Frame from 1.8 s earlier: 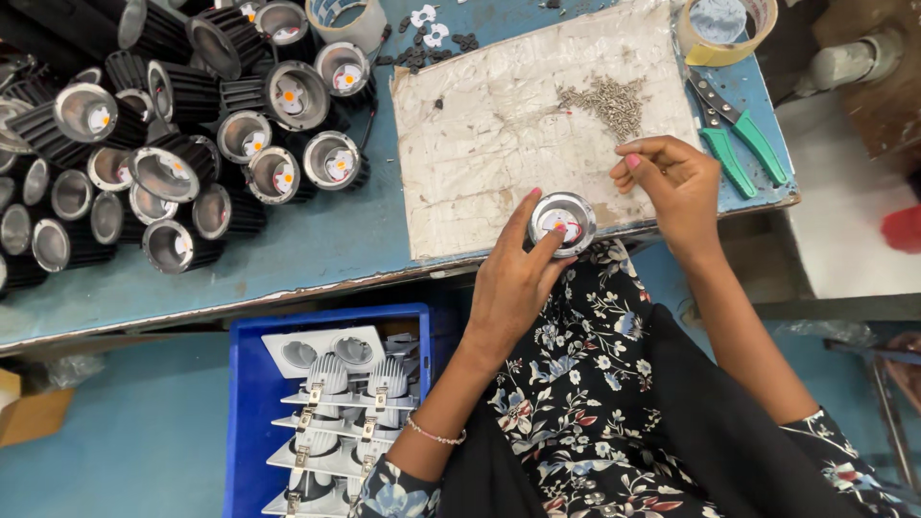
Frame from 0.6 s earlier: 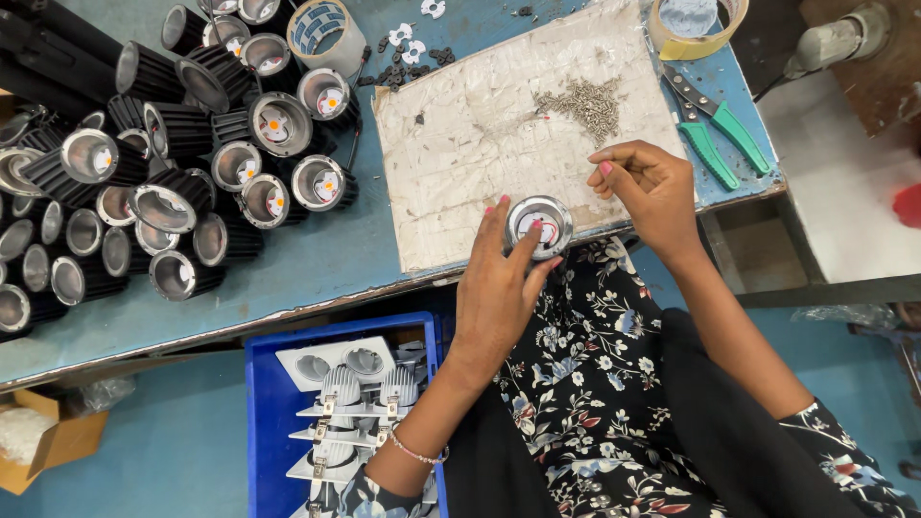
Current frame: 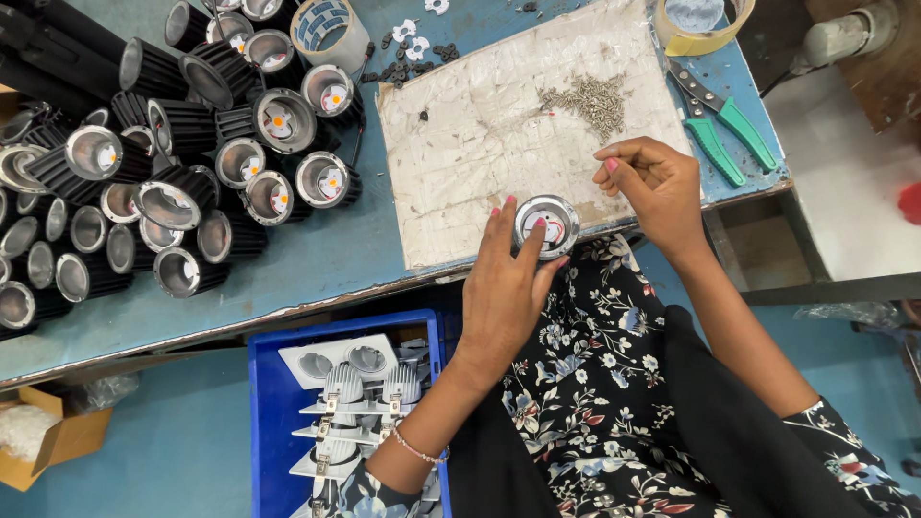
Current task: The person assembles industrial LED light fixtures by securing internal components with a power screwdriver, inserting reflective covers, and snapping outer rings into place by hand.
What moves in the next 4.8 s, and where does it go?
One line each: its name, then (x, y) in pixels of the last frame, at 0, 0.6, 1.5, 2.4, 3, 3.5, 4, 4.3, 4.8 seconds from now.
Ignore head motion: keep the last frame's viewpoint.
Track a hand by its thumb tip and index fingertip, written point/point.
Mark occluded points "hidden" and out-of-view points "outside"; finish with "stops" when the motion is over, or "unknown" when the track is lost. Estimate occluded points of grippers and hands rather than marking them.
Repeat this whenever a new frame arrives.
left hand: (562, 264)/(541, 227) (557, 273)/(551, 234) stops
right hand: (609, 162)/(599, 156) (607, 163)/(599, 156) (605, 169)/(595, 162) (559, 267)/(543, 200) stops

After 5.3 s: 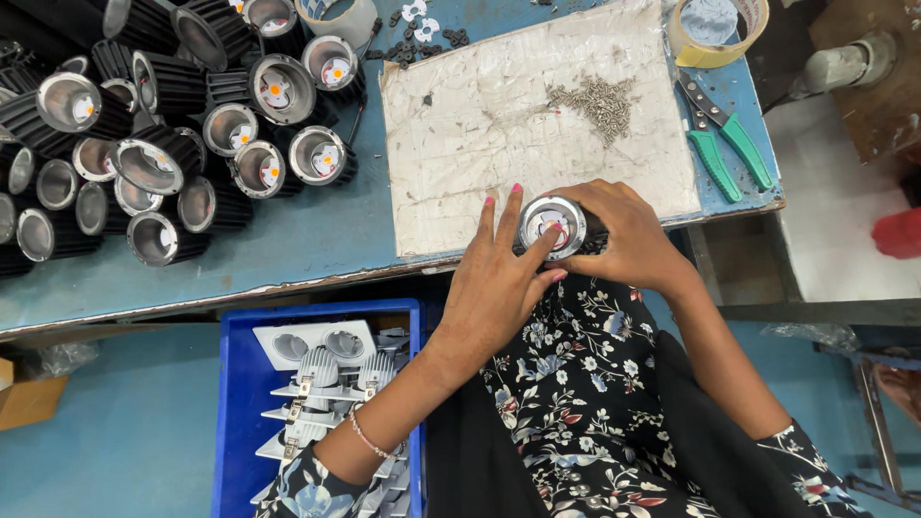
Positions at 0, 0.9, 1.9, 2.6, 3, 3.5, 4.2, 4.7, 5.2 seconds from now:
left hand: (563, 279)/(555, 228) (562, 273)/(550, 223) (555, 271)/(545, 219) (555, 275)/(551, 230) (532, 260)/(545, 226) (525, 267)/(543, 228) (558, 266)/(539, 225) (565, 266)/(543, 231) (565, 263)/(543, 230)
right hand: (561, 263)/(553, 197) (564, 261)/(551, 196) (554, 264)/(554, 197) (559, 264)/(553, 199) (555, 265)/(553, 203) (556, 264)/(552, 203) (581, 220)/(547, 175) (440, 109)/(435, 92) (441, 92)/(436, 81)

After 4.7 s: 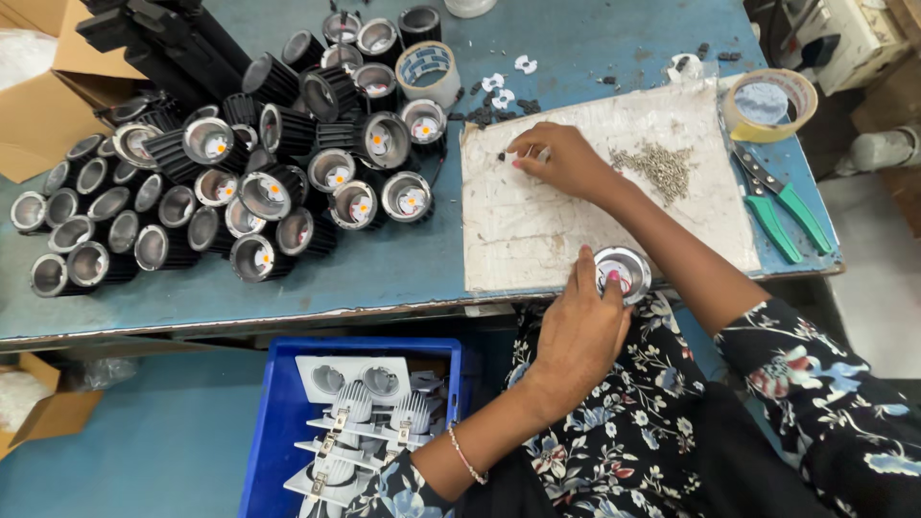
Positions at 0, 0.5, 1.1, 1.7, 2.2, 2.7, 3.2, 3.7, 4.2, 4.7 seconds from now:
right hand: (514, 163)/(511, 149) (514, 150)/(510, 140) (511, 149)/(518, 144) (767, 61)/(765, 63) (747, 49)/(752, 51) (719, 48)/(725, 52) (723, 51)/(750, 50) (752, 76)/(780, 56) (740, 97)/(752, 80) (737, 96)/(758, 74)

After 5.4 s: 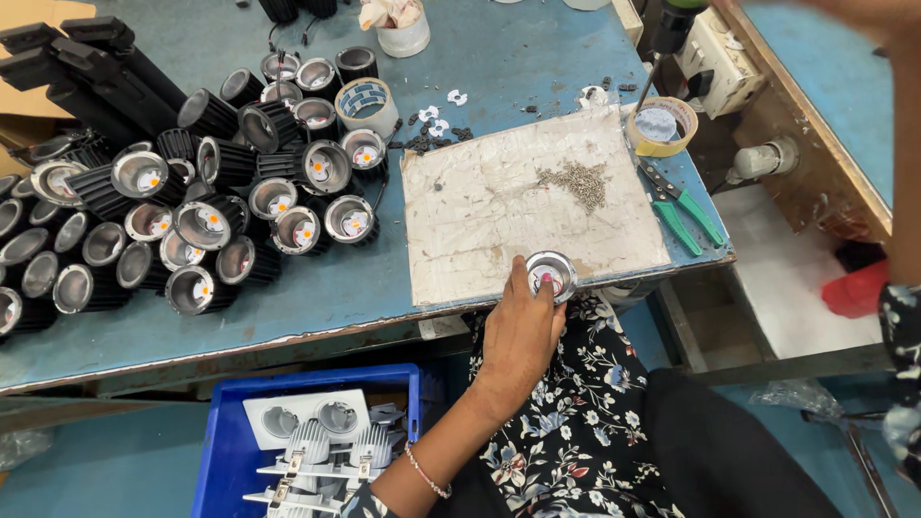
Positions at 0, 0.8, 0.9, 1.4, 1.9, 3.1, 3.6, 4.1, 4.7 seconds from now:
black finned LED housing with silver rim: (548, 278) (549, 266) (550, 267) (550, 267) (547, 265) (549, 265) (548, 260) (534, 230) (529, 239)
green power screwdriver: (678, 20) (567, 146) (555, 150) (531, 165) (512, 163) (486, 194) (634, 145) (764, 203) (751, 208)
left hand: (562, 309)/(541, 279) (550, 301)/(536, 270) (549, 298)/(537, 272) (544, 293)/(536, 276) (554, 295)/(538, 270) (558, 294)/(540, 270) (563, 293)/(543, 274) (559, 254)/(533, 229) (449, 256)/(443, 255)
right hand: (695, 70)/(731, 18) (720, 117)/(646, 143) (717, 121)/(641, 154) (683, 130)/(622, 150) (660, 145)/(602, 128) (568, 117)/(609, 89) (699, 61)/(700, 68) (761, 93)/(763, 97) (761, 126)/(764, 127)

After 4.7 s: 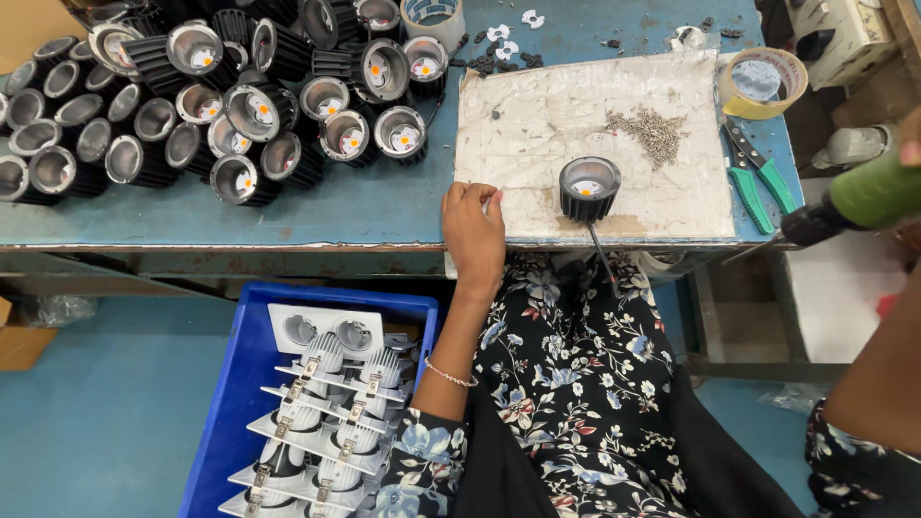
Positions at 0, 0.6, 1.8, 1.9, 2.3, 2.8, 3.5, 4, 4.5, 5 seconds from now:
black finned LED housing with silver rim: (589, 189) (589, 189) (589, 189) (589, 189) (589, 189) (589, 189) (593, 204) (592, 225) (604, 234) (606, 234)
green power screwdriver: (868, 194) (871, 169) (857, 165) (857, 162) (871, 165) (880, 173) (900, 175) (840, 151) (802, 123) (783, 138)
left hand: (498, 198)/(492, 195) (545, 246)/(551, 237) (628, 287)/(622, 277) (627, 286)/(622, 276) (636, 295)/(633, 287) (642, 300)/(637, 270) (610, 238)/(575, 172) (628, 251)/(575, 192) (621, 268)/(601, 225) (610, 272)/(601, 235)
right hand: (893, 106)/(896, 109) outside outside/(824, 106) outside/(819, 117) outside/(838, 130) outside/(848, 171) outside/(867, 174) outside/(847, 133) (855, 121)/(788, 118) (813, 131)/(771, 113)

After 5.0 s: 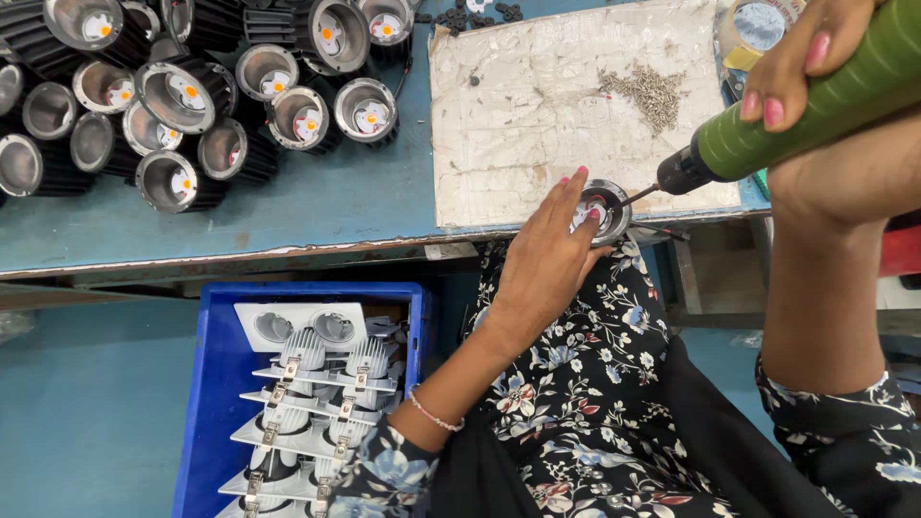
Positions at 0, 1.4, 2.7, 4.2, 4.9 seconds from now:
green power screwdriver: (813, 104) hidden (783, 121) (760, 133) (768, 116)
right hand: (853, 96)/(797, 73) (416, 436)/(399, 455) (883, 126)/(771, 116) (819, 157)/(730, 121) (730, 81)/(749, 61)

